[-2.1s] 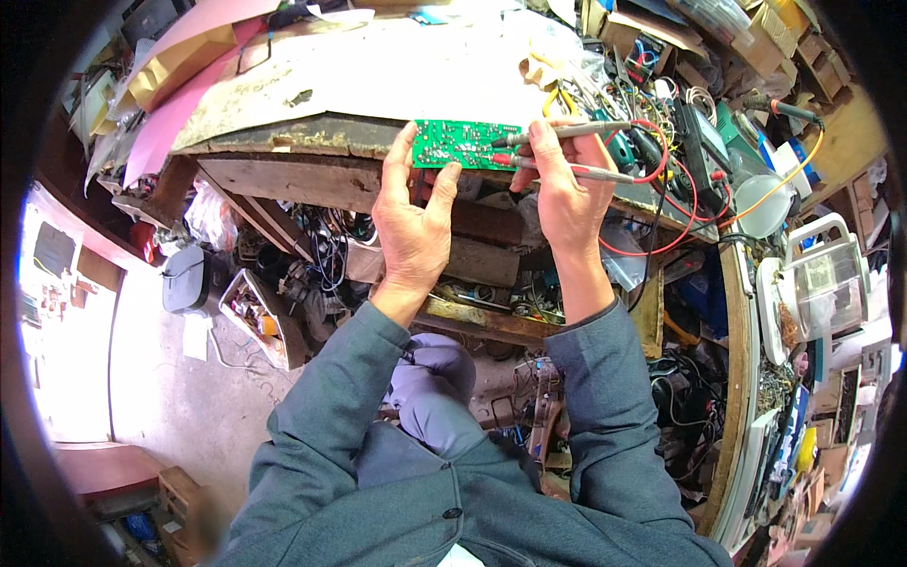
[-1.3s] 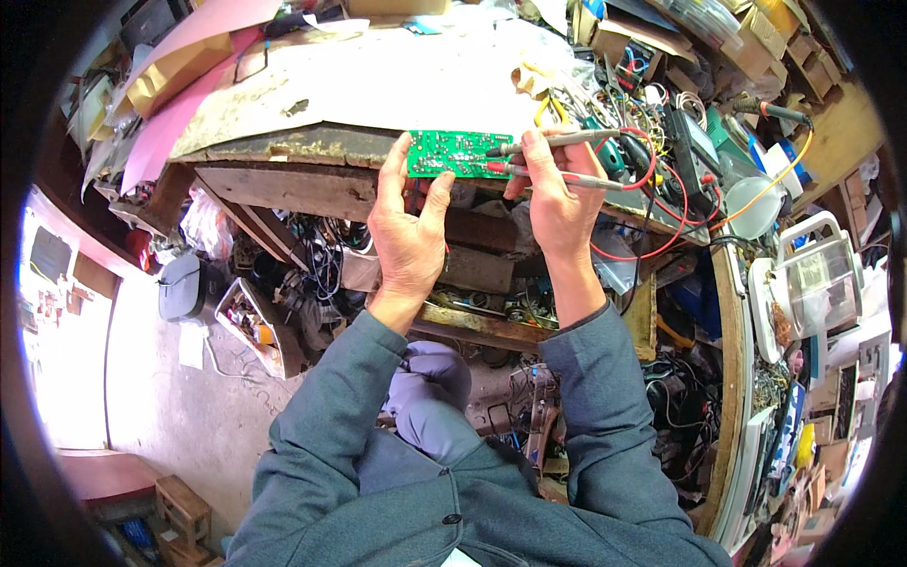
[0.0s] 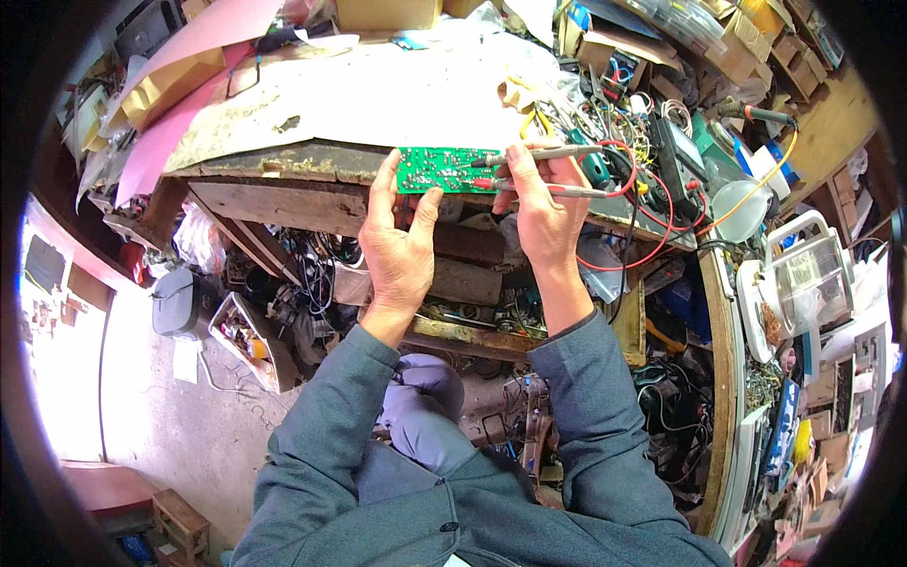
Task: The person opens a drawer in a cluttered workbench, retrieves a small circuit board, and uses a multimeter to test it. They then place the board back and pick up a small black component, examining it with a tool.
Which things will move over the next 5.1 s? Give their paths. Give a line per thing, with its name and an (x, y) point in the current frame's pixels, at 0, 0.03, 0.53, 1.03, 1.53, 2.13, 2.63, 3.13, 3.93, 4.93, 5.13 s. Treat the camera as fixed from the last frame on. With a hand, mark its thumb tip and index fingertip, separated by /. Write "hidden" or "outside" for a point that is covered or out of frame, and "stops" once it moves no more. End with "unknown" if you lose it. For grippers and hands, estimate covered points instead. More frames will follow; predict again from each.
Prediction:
red and black multimeter probes: (540, 172) (540, 171) (537, 171) (541, 174) (491, 238) (492, 241) (492, 242) (567, 169) (564, 167) (557, 168) (544, 172)
right hand: (514, 150)/(511, 151) (514, 150)/(511, 151) (508, 150)/(504, 149) (510, 151)/(508, 153) (454, 207)/(461, 190) (458, 206)/(465, 193) (458, 204)/(464, 191) (548, 142)/(544, 140) (543, 143)/(535, 146) (533, 145)/(526, 148) (522, 149)/(518, 152)

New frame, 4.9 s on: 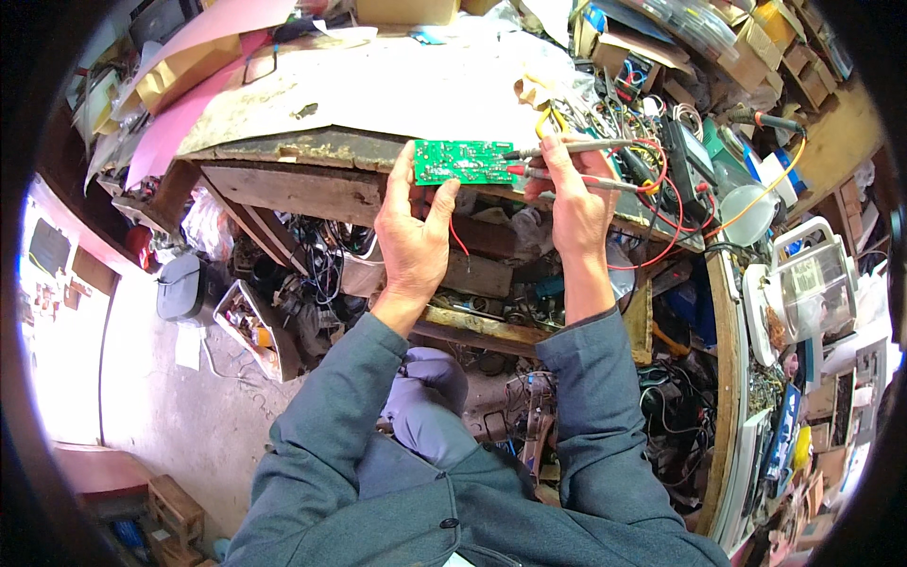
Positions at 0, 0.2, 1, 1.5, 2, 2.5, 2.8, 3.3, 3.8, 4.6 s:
green circuit board: (463, 163) (464, 164) (472, 163) (471, 166) (470, 167) (396, 157) (366, 111) (363, 117) (362, 128) (362, 128)
red and black multimeter probes: (571, 163) (559, 167) (565, 167) (566, 167) (564, 172) (585, 169) (580, 171) (573, 170) (573, 175) (774, 38)
left hand: (456, 183)/(414, 144) (456, 184)/(415, 144) (461, 187)/(421, 147) (462, 190)/(429, 151) (466, 192)/(428, 164) (379, 173)/(351, 144) (351, 137)/(345, 108) (350, 143)/(378, 124) (404, 256)/(434, 227) (464, 282)/(444, 285)
right hand: (548, 140)/(541, 143) (538, 143)/(533, 146) (537, 144)/(535, 146) (534, 144)/(530, 140) (532, 147)/(528, 144) (556, 138)/(550, 137) (549, 137)/(542, 138) (546, 138)/(534, 143) (566, 140)/(545, 149) (767, 10)/(758, 19)

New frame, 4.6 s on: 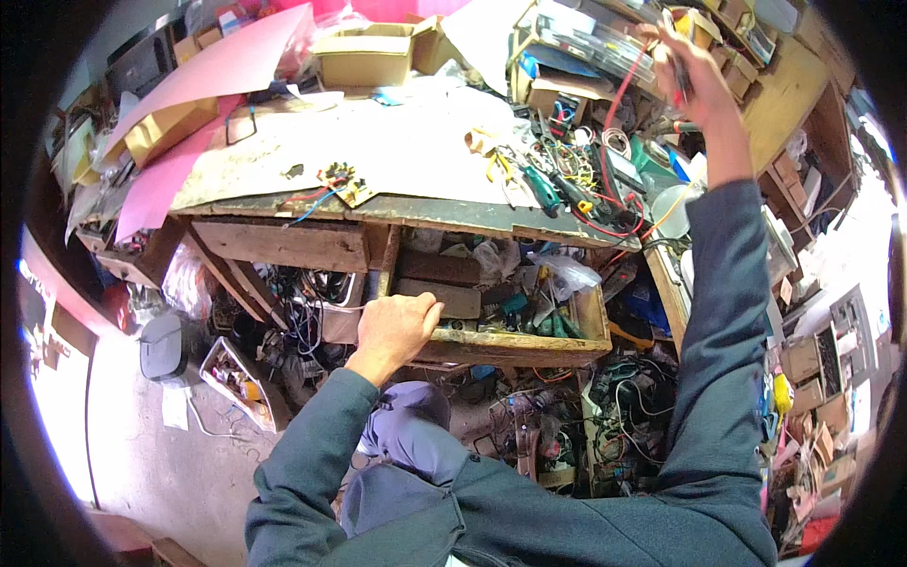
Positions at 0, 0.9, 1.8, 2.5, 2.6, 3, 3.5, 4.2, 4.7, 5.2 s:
red and black multimeter probes: (675, 68) (591, 144) (590, 165) (590, 165) (590, 165) (590, 165) (590, 165) (590, 165) hidden hidden
left hand: (445, 308)/(428, 313) (443, 310)/(428, 318) (442, 304)/(435, 297) (440, 303)/(430, 303) (441, 303)/(431, 304) (440, 303)/(427, 305) (447, 304)/(439, 293) (372, 416)/(361, 388) (338, 506)/(343, 517) (337, 503)/(348, 515)
right hand: (675, 40)/(667, 50) (585, 141)/(584, 132) (590, 262)/(597, 260) (543, 299)/(530, 286) (531, 297)/(517, 276) (585, 185)/(579, 173) (579, 123)/(580, 117) (349, 308)/(355, 299) (365, 312)/(374, 301) (352, 304)/(362, 297)

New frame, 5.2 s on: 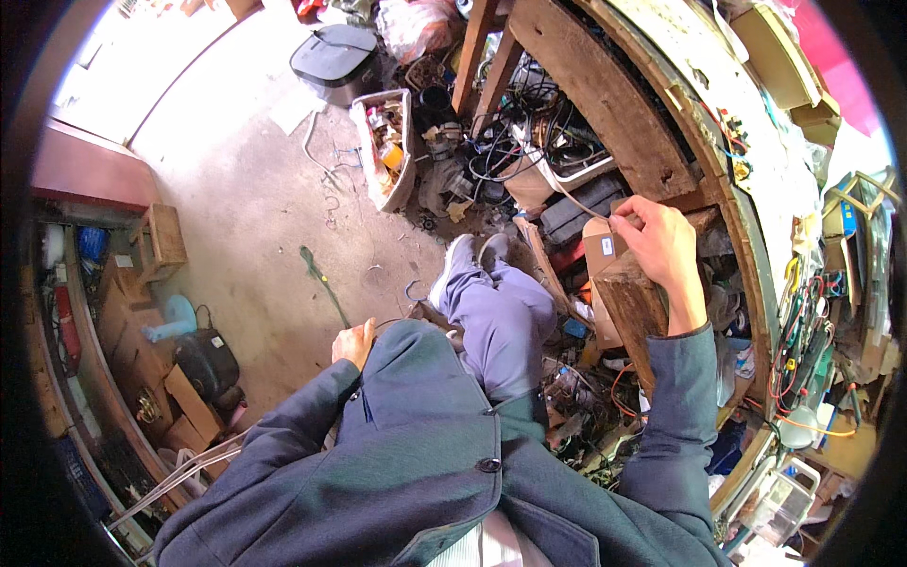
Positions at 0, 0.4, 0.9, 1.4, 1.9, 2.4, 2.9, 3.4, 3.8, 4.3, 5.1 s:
small black component with metal plate: hidden hidden hidden hidden hidden hidden (424, 235) (420, 235) (428, 231) (481, 189) (706, 265)
left hand: (374, 322)/(369, 336) (372, 320)/(366, 337) (376, 312)/(370, 333) (375, 313)/(370, 329) (377, 316)/(369, 325) (409, 239)/(404, 241) (429, 249)/(430, 244) (429, 251)/(432, 243) (429, 241)/(430, 233) (469, 191)/(472, 185) (699, 272)/(708, 273)
right hand: (617, 220)/(626, 221) (621, 223)/(627, 219) (629, 215)/(633, 212) (628, 215)/(632, 212) (626, 213)/(628, 209) (642, 208)/(645, 210) (658, 226)/(655, 218) (658, 222)/(661, 222) (659, 224)/(657, 221) (642, 206)/(643, 210) (705, 296)/(702, 282)

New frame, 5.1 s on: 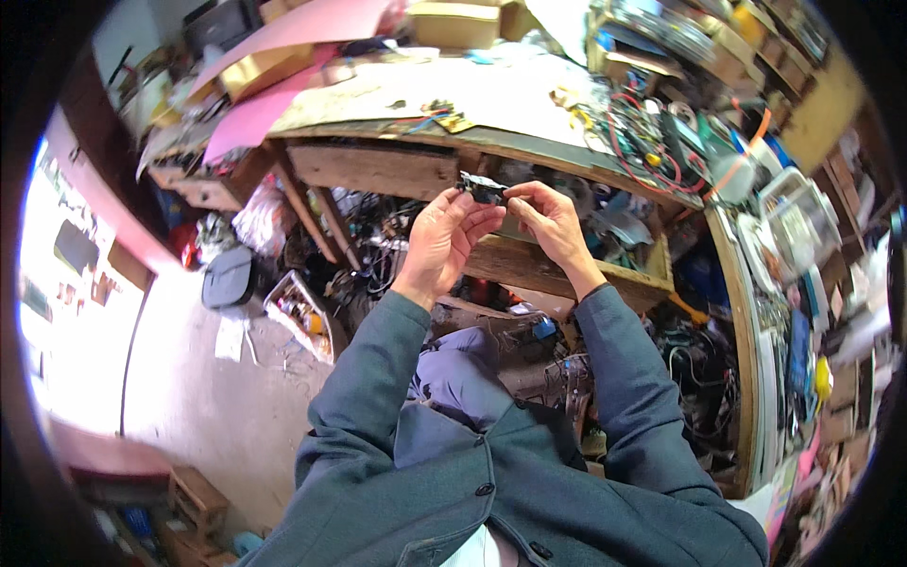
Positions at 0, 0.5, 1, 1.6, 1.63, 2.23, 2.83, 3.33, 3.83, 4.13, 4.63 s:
small black component with metal plate: (482, 189) (532, 181) (538, 188) (534, 190) stops
left hand: (464, 197)/(481, 191) (514, 179)/(532, 183) (519, 185)/(541, 189) (521, 189)/(540, 187) (520, 188)/(539, 187) (529, 204)/(535, 183) (523, 206)/(527, 183) (527, 204)/(528, 183) stops
right hand: (513, 203)/(507, 199) (553, 195)/(551, 188) (553, 199)/(559, 196) (553, 199)/(558, 194) (554, 200)/(559, 194) (548, 203)/(556, 195) (533, 209)/(544, 188) (533, 209)/(549, 195) (540, 208)/(550, 195) stops

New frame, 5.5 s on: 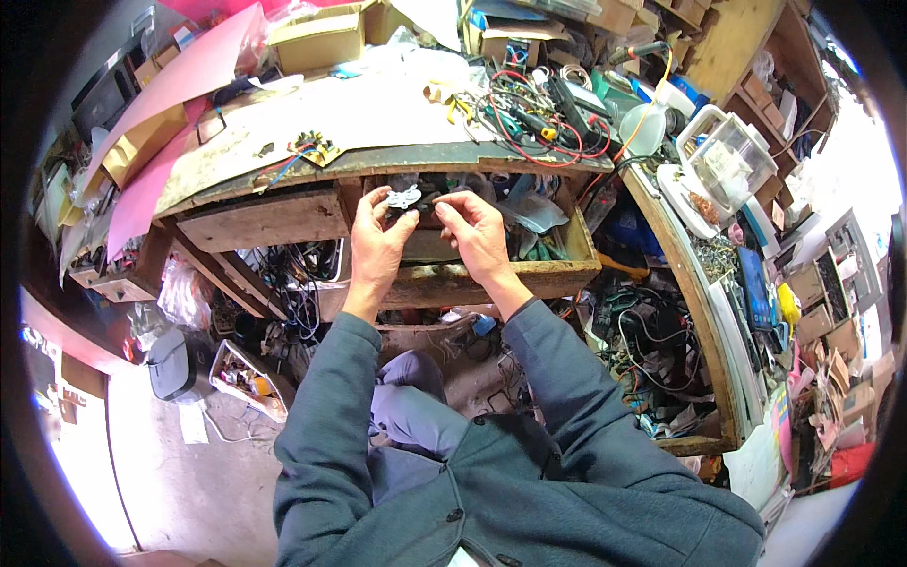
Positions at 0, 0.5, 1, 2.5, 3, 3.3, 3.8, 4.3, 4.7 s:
small black component with metal plate: (404, 200) (421, 201) (421, 203) (393, 215) (318, 360) (325, 375) (325, 381) (330, 387) (338, 391)
silver long-nose pliers: (475, 123) (475, 123) hidden (512, 235) (397, 375) (382, 395) (377, 401) (376, 404) (383, 407)
left hand: (414, 213)/(393, 188) (428, 222)/(409, 185) (429, 220)/(403, 185) (373, 220)/(398, 223) (331, 378)/(307, 331) (337, 391)/(313, 350) (340, 396)/(315, 354) (351, 401)/(315, 356) (359, 414)/(322, 366)
right hand: (439, 208)/(436, 207) (477, 129)/(482, 130) (469, 116)/(477, 120) (529, 255)/(522, 259) (423, 409)/(435, 400) (405, 423)/(420, 416) (397, 426)/(419, 422) (391, 437)/(410, 428) (410, 444)/(417, 425)

